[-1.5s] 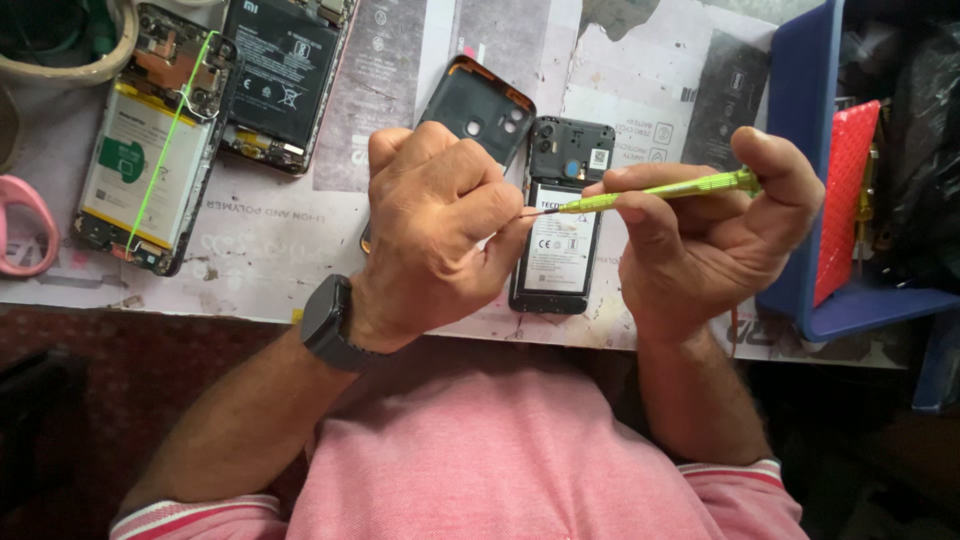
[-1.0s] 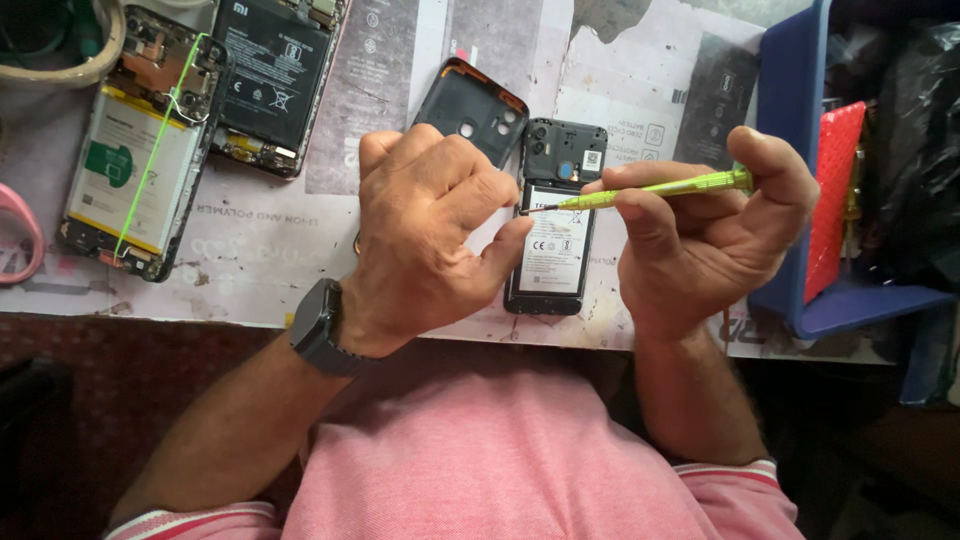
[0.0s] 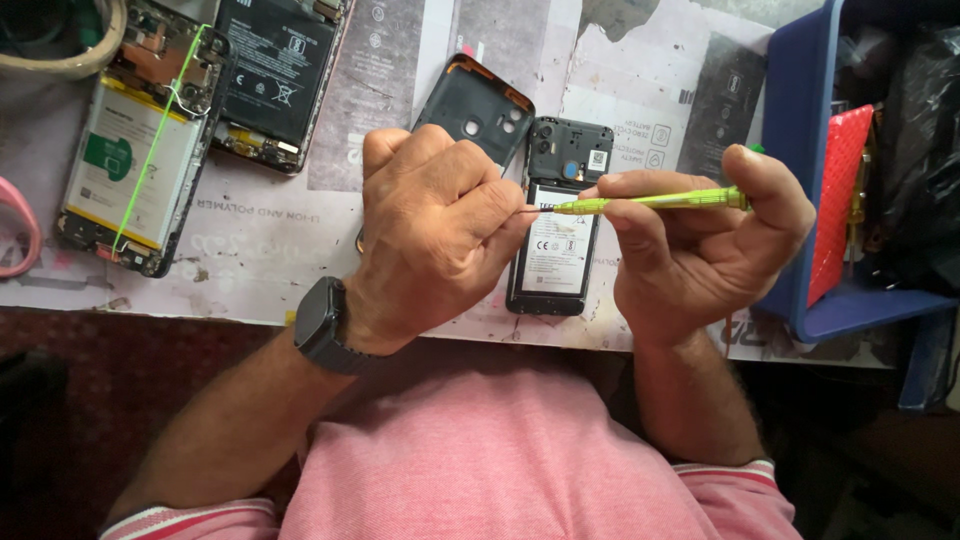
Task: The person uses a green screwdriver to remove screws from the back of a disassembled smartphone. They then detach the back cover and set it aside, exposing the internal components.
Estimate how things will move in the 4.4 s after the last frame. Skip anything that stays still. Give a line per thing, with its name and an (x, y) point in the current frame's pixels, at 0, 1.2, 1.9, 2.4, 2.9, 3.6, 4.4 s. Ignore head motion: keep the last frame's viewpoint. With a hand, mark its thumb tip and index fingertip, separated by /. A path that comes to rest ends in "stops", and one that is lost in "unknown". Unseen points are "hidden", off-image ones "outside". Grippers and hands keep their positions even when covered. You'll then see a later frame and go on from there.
green screwdriver: (648, 202) (694, 145) (685, 139) (681, 140) (643, 137) (631, 138) (648, 121)
left hand: (540, 216)/(519, 214) (546, 247)/(559, 157) (544, 254)/(558, 159) (542, 252)/(554, 163) (530, 255)/(559, 162) (528, 263)/(563, 163) (525, 265)/(558, 167)
right hand: (623, 216)/(732, 170) (671, 153)/(787, 109) (669, 149)/(774, 102) (666, 147)/(768, 107) (626, 153)/(676, 98) (639, 154)/(659, 102) (633, 145)/(675, 71)

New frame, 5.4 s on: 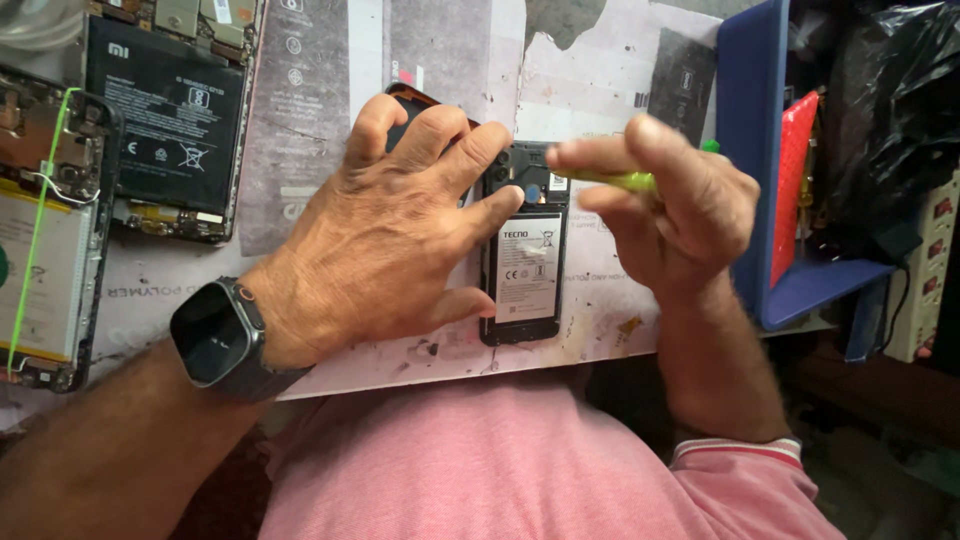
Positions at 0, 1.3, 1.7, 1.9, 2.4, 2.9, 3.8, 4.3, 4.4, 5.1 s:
green screwdriver: (612, 179) (620, 163) (617, 162) (622, 160) (688, 176) (499, 295) (568, 252) (576, 244) (593, 245) (642, 239)
left hand: (477, 309)/(511, 197) (476, 313)/(510, 198) (479, 311)/(512, 196) (479, 313)/(508, 196) (445, 212)/(466, 167) (358, 171)/(353, 172) (447, 275)/(430, 245) (455, 264)/(440, 257) (457, 266)/(440, 255) (498, 262)/(470, 247)
right hand: (592, 194)/(624, 111) (585, 158)/(620, 114) (582, 155)/(623, 109) (591, 153)/(631, 106) (701, 164)/(793, 74) (492, 292)/(510, 240) (565, 264)/(631, 186) (578, 263)/(648, 174) (597, 267)/(684, 172) (650, 253)/(760, 156)

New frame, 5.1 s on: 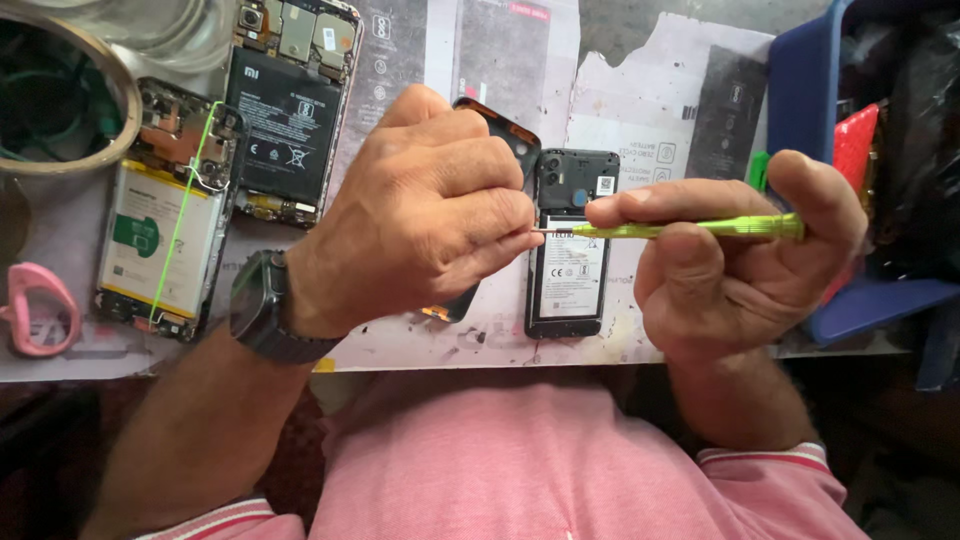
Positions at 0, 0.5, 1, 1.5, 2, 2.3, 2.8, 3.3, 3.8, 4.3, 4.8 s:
green screwdriver: (682, 229) (676, 219) (672, 192) (681, 199) (748, 179) (744, 167) (716, 157) (712, 157) (707, 160) (683, 162) (700, 163)
left hand: (545, 245)/(521, 229) (544, 229)/(519, 221) (555, 207)/(528, 201) (541, 244)/(524, 181) (514, 216)/(507, 212) (533, 301)/(560, 195) (536, 308)/(551, 197) (530, 315)/(548, 203) (531, 316)/(549, 203) (533, 304)/(558, 198) (533, 308)/(558, 197)
right hand: (689, 243)/(799, 152) (681, 243)/(765, 149) (669, 206)/(766, 115) (685, 214)/(779, 133) (750, 187)/(854, 128) (729, 172)/(826, 119) (705, 161)/(784, 105) (706, 157)/(780, 94) (697, 160)/(770, 106) (684, 172)/(725, 114) (695, 171)/(759, 105)

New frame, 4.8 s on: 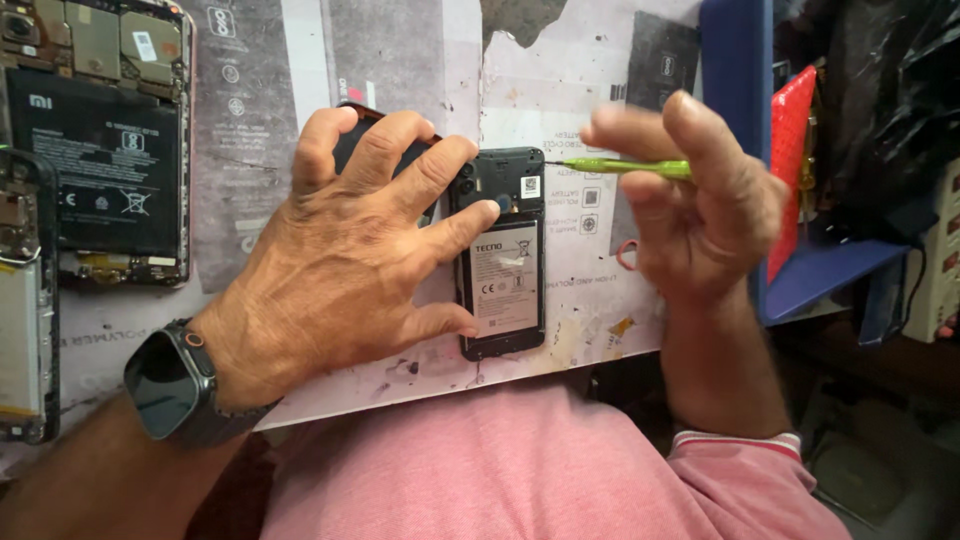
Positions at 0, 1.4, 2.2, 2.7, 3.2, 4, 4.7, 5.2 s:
green screwdriver: (624, 166) (633, 157) (654, 136) (643, 139) (627, 153) (617, 177) (430, 289) (434, 242)
left hand: (471, 331)/(482, 209) (465, 335)/(484, 209) (480, 332)/(485, 201) (476, 335)/(485, 204) (469, 336)/(484, 207) (467, 328)/(476, 202) (270, 116)/(275, 159) (273, 118)/(269, 162)
right hand: (622, 173)/(679, 99) (632, 156)/(689, 85) (658, 144)/(717, 77) (639, 143)/(698, 72) (616, 161)/(668, 99) (587, 163)/(640, 111) (434, 286)/(446, 242) (431, 242)/(442, 179)

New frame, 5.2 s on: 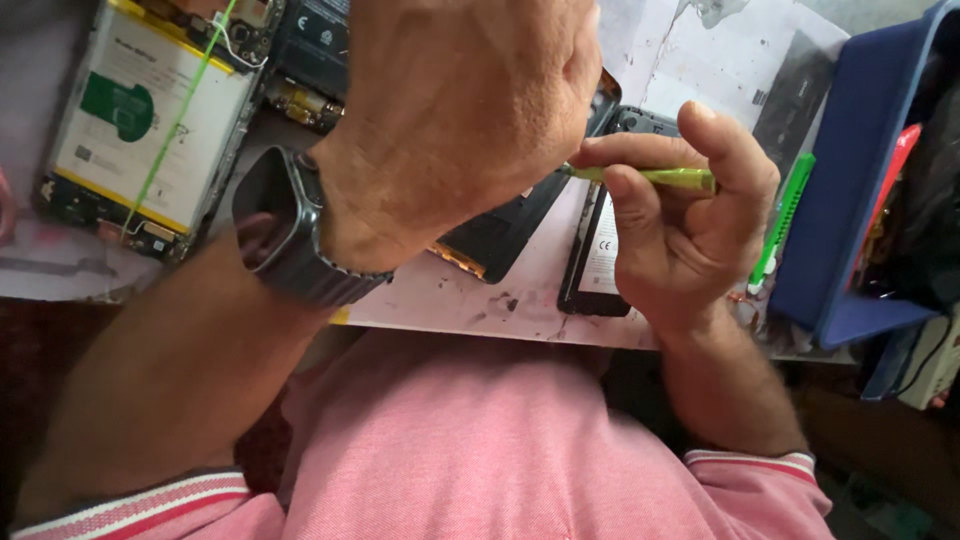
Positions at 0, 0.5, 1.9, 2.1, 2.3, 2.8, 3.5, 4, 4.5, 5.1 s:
green screwdriver: (639, 175) (750, 174) (779, 169) (777, 163) (785, 166) (846, 158) (817, 150) (810, 147) stops
left hand: (577, 5)/(554, 46) (581, 152)/(589, 125) (625, 162)/(618, 158) (627, 161)/(617, 159) (620, 171)/(612, 153) (605, 234)/(655, 155) (604, 232)/(643, 156) (600, 232)/(634, 158) (601, 237)/(636, 156) (584, 242)/(630, 160)
right hand: (620, 179)/(699, 110) (730, 180)/(856, 120) (786, 180)/(920, 98) (786, 173)/(910, 90) (780, 176)/(912, 98) (831, 150)/(952, 113) (795, 147)/(908, 101) (788, 146)/(900, 97) (776, 156)/(904, 93) (784, 152)/(901, 87)

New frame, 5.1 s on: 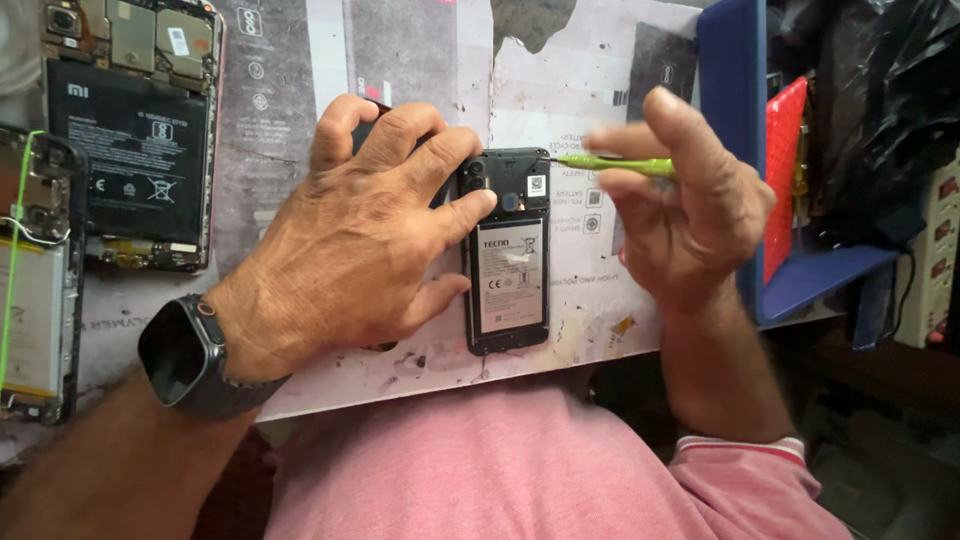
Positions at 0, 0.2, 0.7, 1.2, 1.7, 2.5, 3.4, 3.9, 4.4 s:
green screwdriver: (615, 164) (617, 164) (614, 160) (614, 161) (616, 156) (618, 152) (664, 148) (462, 253) (433, 272)
left hand: (461, 289)/(480, 202) (462, 291)/(482, 204) (458, 291)/(482, 200) (458, 290)/(483, 202) (455, 290)/(481, 202) (450, 287)/(479, 199) (395, 170)/(421, 127) (331, 147)/(354, 118) (349, 136)/(348, 131)
right hand: (603, 167)/(664, 94) (610, 162)/(666, 88) (599, 167)/(660, 92) (594, 159)/(652, 89) (601, 154)/(663, 75) (590, 153)/(650, 79) (650, 154)/(765, 47) (460, 255)/(473, 193) (434, 274)/(424, 206)

